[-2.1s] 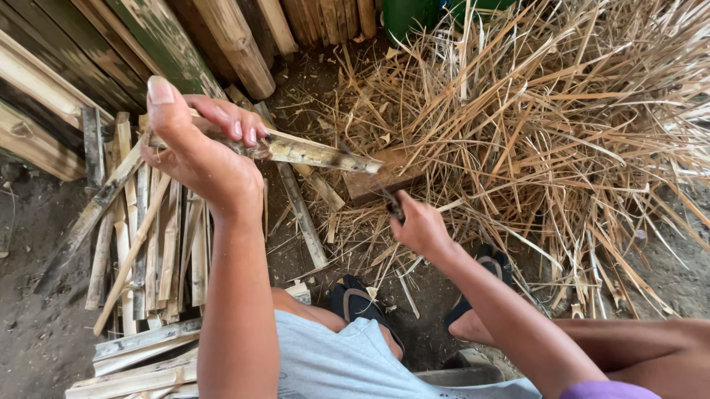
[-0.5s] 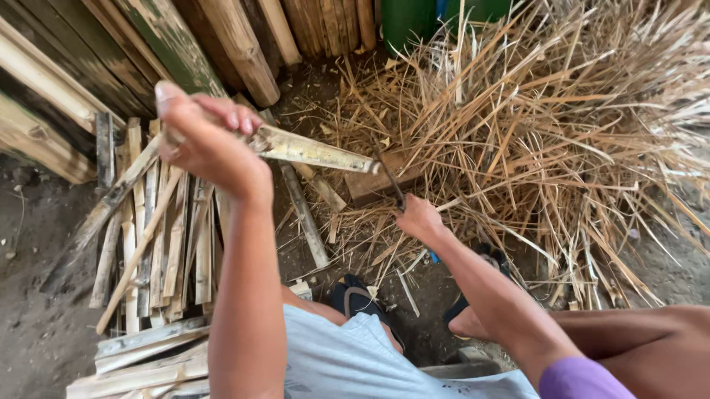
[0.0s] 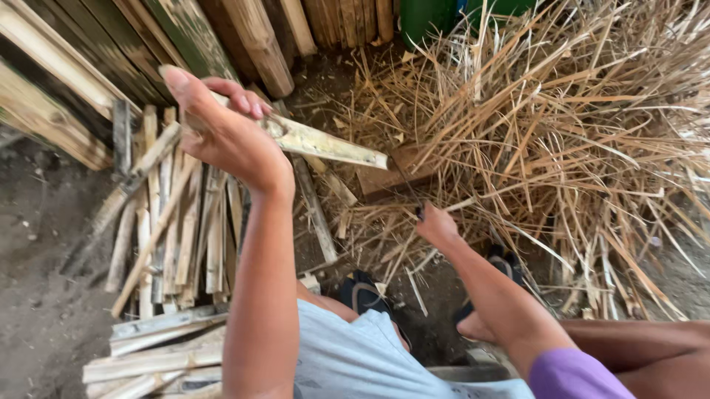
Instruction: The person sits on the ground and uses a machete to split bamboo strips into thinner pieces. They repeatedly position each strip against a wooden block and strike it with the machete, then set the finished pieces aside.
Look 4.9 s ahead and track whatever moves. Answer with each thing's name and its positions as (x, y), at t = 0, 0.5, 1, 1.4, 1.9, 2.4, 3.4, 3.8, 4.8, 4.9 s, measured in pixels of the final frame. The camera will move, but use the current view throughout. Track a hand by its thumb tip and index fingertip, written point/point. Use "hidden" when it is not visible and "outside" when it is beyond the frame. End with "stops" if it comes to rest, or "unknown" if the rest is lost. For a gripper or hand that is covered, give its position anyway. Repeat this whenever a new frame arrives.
machete with dark blade: (408, 193) (361, 149) (376, 165) (384, 169) (394, 182) (357, 149) (382, 172) (389, 185) (463, 181) (453, 200)
pale split bamboo strip: (294, 136) (313, 111) (320, 125) (301, 110) (302, 112) (300, 107) (305, 113) (305, 108) (305, 149) (368, 211)
left hand: (182, 86)/(239, 102) (310, 77)/(289, 85) (308, 76)/(290, 88) (276, 59)/(262, 63) (279, 61)/(258, 65) (290, 55)/(257, 54) (282, 46)/(259, 48) (282, 47)/(270, 51) (339, 121)/(366, 146) (388, 154)/(396, 163)
right hand: (417, 223)/(425, 214) (390, 216)/(397, 206) (394, 219)/(403, 211) (403, 213)/(407, 198) (410, 221)/(415, 212) (379, 217)/(386, 212) (396, 216)/(402, 206) (399, 224)/(407, 207) (459, 221)/(469, 219) (455, 228)/(462, 227)

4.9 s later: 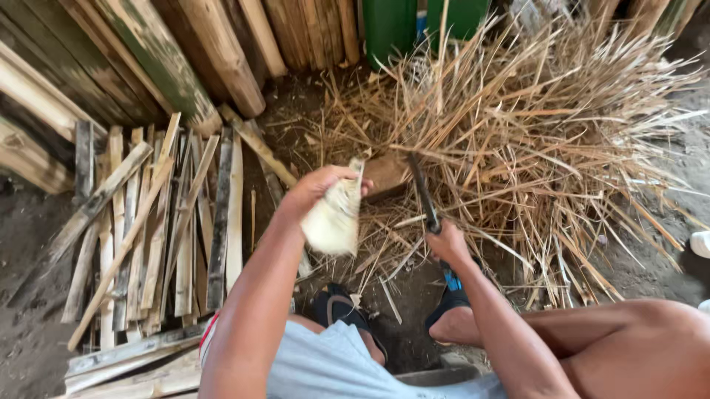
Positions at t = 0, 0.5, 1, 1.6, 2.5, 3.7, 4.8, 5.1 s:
machete with dark blade: (425, 199) (400, 214) (343, 194) (337, 183) (360, 189) (307, 164) (375, 196) (327, 169)
pale split bamboo strip: (342, 208) (280, 107) (269, 137) (263, 133) (252, 126) (252, 131) (263, 136) (258, 127)
left hand: (358, 153)/(367, 163) (320, 113)/(323, 114) (208, 95)/(235, 108) (205, 94)/(229, 115) (188, 80)/(218, 106) (194, 94)/(218, 125) (218, 88)/(235, 118) (239, 89)/(248, 125)
right hand: (427, 226)/(435, 225) (401, 253)/(411, 247) (359, 234)/(365, 224) (348, 215)/(356, 202) (360, 211)/(368, 201) (340, 220)/(350, 198) (376, 222)/(386, 204) (364, 234)/(372, 221)

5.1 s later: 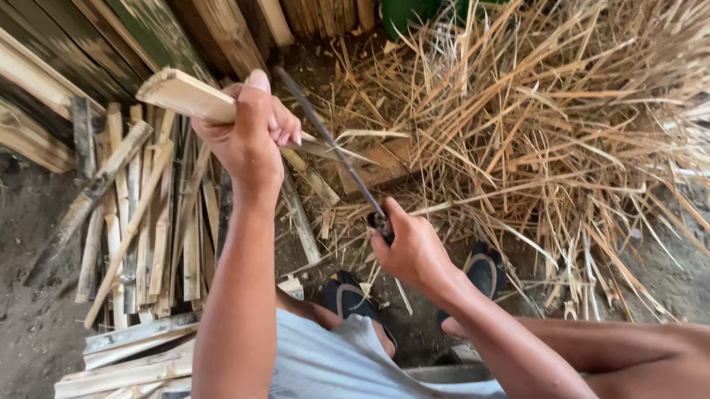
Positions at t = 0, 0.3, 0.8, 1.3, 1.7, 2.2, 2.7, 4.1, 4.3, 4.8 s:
machete with dark blade: (347, 166) (390, 176) (399, 184) (383, 183) (383, 183) (364, 156) (386, 173) (151, 354) (160, 335) (255, 200)
pale split bamboo strip: (277, 131) (279, 130) (277, 136) (310, 107) (305, 97) (306, 87) (304, 100) outside (128, 393) outside
left hand: (256, 88)/(266, 129) (235, 77)/(251, 112) (225, 69)/(241, 103) (295, 61)/(275, 52) (289, 57)/(243, 31) (306, 52)/(249, 40) (279, 35)/(228, 20) (143, 387)/outside (152, 375)/(118, 386) (256, 222)/(250, 218)
right hand: (386, 239)/(394, 224) (401, 216)/(406, 201) (411, 217)/(418, 201) (391, 218)/(400, 205) (395, 226)/(407, 204) (379, 218)/(385, 211) (401, 221)/(404, 214) (204, 361)/(203, 342) (203, 346)/(206, 331) (262, 239)/(270, 236)

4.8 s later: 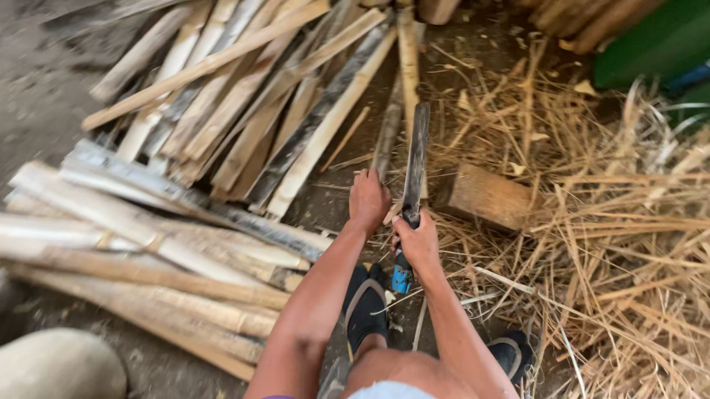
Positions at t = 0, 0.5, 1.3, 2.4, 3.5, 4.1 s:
machete with dark blade: (415, 177) (480, 183) (587, 289) (655, 328) (534, 244) (559, 275)
yellowish bamboo strip with rough node: (408, 72) (412, 68) (523, 116) (527, 193) (486, 179) (506, 183)
left hand: (382, 186)/(377, 177) (431, 157)/(421, 145) (637, 178)/(638, 157) outside outside outside
right hand: (393, 219)/(400, 221) (454, 229)/(462, 235) (540, 332)/(548, 334) outside/(633, 380) (527, 310)/(538, 302) (539, 329)/(543, 307)

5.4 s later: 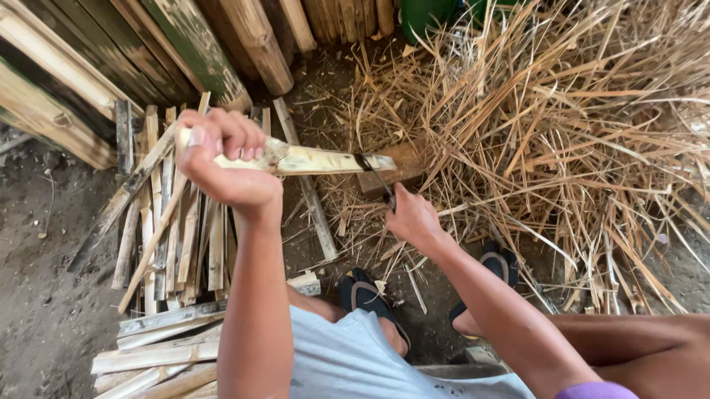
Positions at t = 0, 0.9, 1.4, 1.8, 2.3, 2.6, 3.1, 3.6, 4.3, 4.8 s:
machete with dark blade: (375, 175) (392, 172) (406, 170) (340, 156) (355, 153) (332, 154) (369, 152) (389, 167) (415, 185) (355, 162)
yellowish bamboo strip with rough node: (294, 160) (278, 138) (281, 133) (306, 149) (305, 147) (298, 143) (299, 137) (281, 143) (296, 140) (292, 140)
left hand: (205, 130)/(224, 141) (169, 99)/(203, 109) (121, 97)/(194, 96) (202, 119)/(257, 128) (195, 125)/(252, 135) (181, 114)/(246, 130) (185, 113)/(238, 125) (139, 112)/(209, 120) (236, 83)/(251, 120) (229, 89)/(247, 124)
right hand: (389, 210)/(398, 190) (401, 204)/(410, 187) (416, 209)/(421, 202) (379, 217)/(387, 204) (379, 224)/(390, 199) (365, 226)/(377, 213) (385, 214)/(391, 196) (402, 208)/(406, 195) (422, 221)/(431, 211) (390, 231)/(398, 224)

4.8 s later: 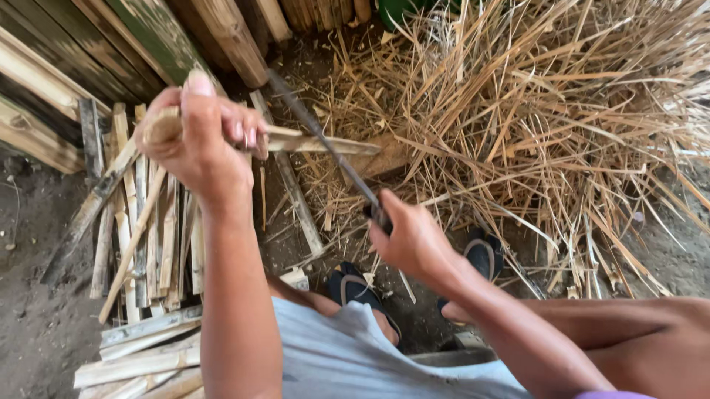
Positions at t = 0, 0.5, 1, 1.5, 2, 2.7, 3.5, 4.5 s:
machete with dark blade: (341, 162) (353, 158) (383, 181) (399, 195) (345, 152) (394, 178) (352, 148) (380, 175)
yellowish bamboo strip with rough node: (275, 140) (254, 134) (254, 141) (288, 126) (287, 116) (276, 111) (290, 108) (282, 96)
left hand: (207, 89)/(227, 124) (168, 88)/(201, 133) (148, 89)/(172, 115) (271, 89)/(241, 91) (286, 89)/(250, 89) (266, 65)/(221, 63) (277, 63)/(207, 43) (262, 38)/(230, 34)
right hand: (379, 230)/(387, 222) (389, 212)/(394, 201) (399, 207)/(404, 189) (409, 227)/(414, 228) (379, 218)/(384, 205) (408, 209)/(413, 199) (372, 210)/(378, 205) (394, 213)/(396, 207)

